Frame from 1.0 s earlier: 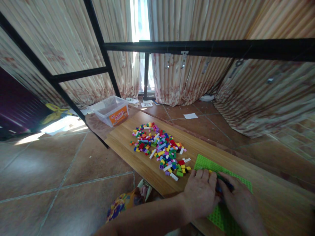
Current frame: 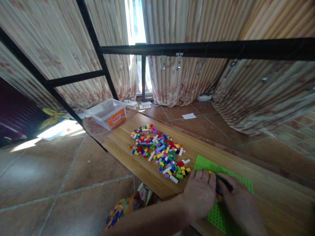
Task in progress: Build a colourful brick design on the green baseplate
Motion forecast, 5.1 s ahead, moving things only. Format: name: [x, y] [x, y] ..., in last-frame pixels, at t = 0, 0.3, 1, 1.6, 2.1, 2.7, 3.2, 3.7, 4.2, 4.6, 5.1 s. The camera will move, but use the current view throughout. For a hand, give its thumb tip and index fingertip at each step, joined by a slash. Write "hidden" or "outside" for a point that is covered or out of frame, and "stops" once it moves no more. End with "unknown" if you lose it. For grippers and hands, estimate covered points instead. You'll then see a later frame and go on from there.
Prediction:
orange brick: hidden hidden hidden hidden [195, 158] [222, 180] [239, 182] [240, 180] [239, 179] [242, 183] [224, 182]
left hand: [222, 198]/[214, 176] [220, 198]/[214, 179] [205, 172]/[204, 168] [147, 127]/[152, 122] [193, 162]/[200, 150] [221, 186]/[229, 167] [221, 181]/[224, 167] [184, 160]/[191, 154] [173, 155]/[181, 153] [199, 169]/[208, 168] [206, 178]/[212, 172]
right hand: [219, 180]/[216, 175] [221, 181]/[218, 176] [224, 180]/[222, 176] [224, 177]/[221, 175] [236, 177]/[229, 174] [228, 183]/[223, 172] [245, 182]/[236, 174] [243, 182]/[236, 174] [235, 183]/[233, 173] [237, 183]/[235, 174] [225, 185]/[222, 178]

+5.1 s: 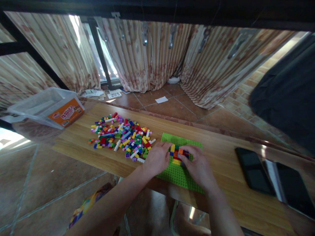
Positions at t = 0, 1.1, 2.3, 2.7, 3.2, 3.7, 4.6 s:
orange brick: [181, 151] [185, 149] [186, 148] [187, 149] [186, 149] stops
right hand: [181, 153]/[180, 149] [186, 151]/[186, 150] [187, 150]/[184, 148] [189, 150]/[186, 150] [188, 151]/[185, 150] [187, 151]/[184, 150] [187, 147]/[186, 149]

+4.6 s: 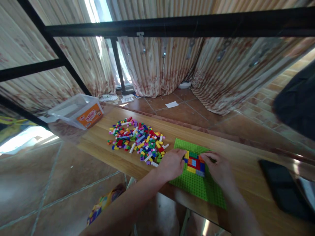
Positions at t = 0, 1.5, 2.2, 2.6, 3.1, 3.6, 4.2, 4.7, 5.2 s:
small yellow brick: hidden hidden [190, 156] [190, 155] [204, 153] [199, 155] stops
left hand: [184, 161]/[188, 154] [168, 152]/[172, 152] [193, 156]/[192, 149] [194, 156]/[191, 151] [183, 153]/[186, 149] [183, 155]/[186, 152] [183, 155]/[187, 154] [183, 154]/[187, 154] [170, 142]/[173, 140]
right hand: [202, 155]/[200, 156] [212, 153]/[209, 154] [189, 159]/[188, 153] [190, 158]/[188, 154] [203, 155]/[203, 152] [199, 157]/[198, 155] [201, 154]/[198, 154] [200, 154]/[197, 155] [208, 150]/[203, 151]

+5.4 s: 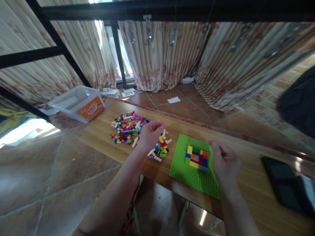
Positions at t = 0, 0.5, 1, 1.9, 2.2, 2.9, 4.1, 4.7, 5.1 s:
lime green brick: [163, 155] [163, 155] [168, 150] [191, 156] [189, 157] [211, 160] [206, 158] stops
left hand: [165, 127]/[166, 125] [154, 122]/[156, 119] [166, 134]/[168, 134] [189, 156]/[190, 152] [187, 156]/[190, 157] [188, 153]/[191, 156] [187, 155]/[189, 153] stops
right hand: [213, 144]/[207, 144] [165, 160]/[163, 155] [171, 153]/[169, 152] [190, 160]/[189, 157] [190, 161]/[188, 161] [210, 158]/[208, 156] [208, 155]/[210, 154] [205, 152]/[207, 153] [205, 153]/[205, 155]

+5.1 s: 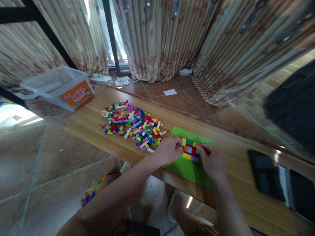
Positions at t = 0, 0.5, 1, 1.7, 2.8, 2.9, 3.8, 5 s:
small purple brick: hidden hidden hidden hidden [138, 143] [140, 142] [202, 139] [197, 147]
left hand: [181, 148]/[182, 147] [174, 141]/[177, 141] [143, 124]/[145, 124] [127, 123]/[131, 125] [129, 125]/[129, 130] [130, 125]/[129, 131] [139, 117]/[141, 119] [149, 120]/[150, 123]
right hand: [197, 146]/[197, 148] [214, 142]/[209, 144] [186, 156]/[188, 141] [175, 149]/[175, 143] [139, 145]/[138, 139] [141, 144]/[140, 137] [201, 139]/[199, 137] [197, 148]/[196, 145]

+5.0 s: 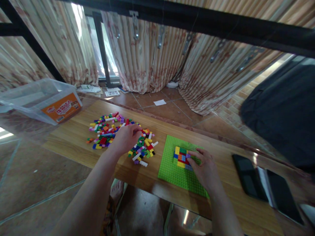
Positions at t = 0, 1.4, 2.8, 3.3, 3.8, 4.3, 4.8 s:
left hand: [140, 132]/[142, 134] [139, 133]/[141, 135] [138, 137]/[141, 139] [156, 151]/[157, 155] [152, 148]/[151, 150] [132, 147]/[136, 148] [132, 146]/[137, 148]
right hand: [189, 157]/[187, 154] [189, 152]/[188, 150] [152, 156]/[149, 150] [155, 155]/[155, 147] [156, 156]/[156, 149] [144, 163]/[142, 160] [145, 161]/[141, 157]

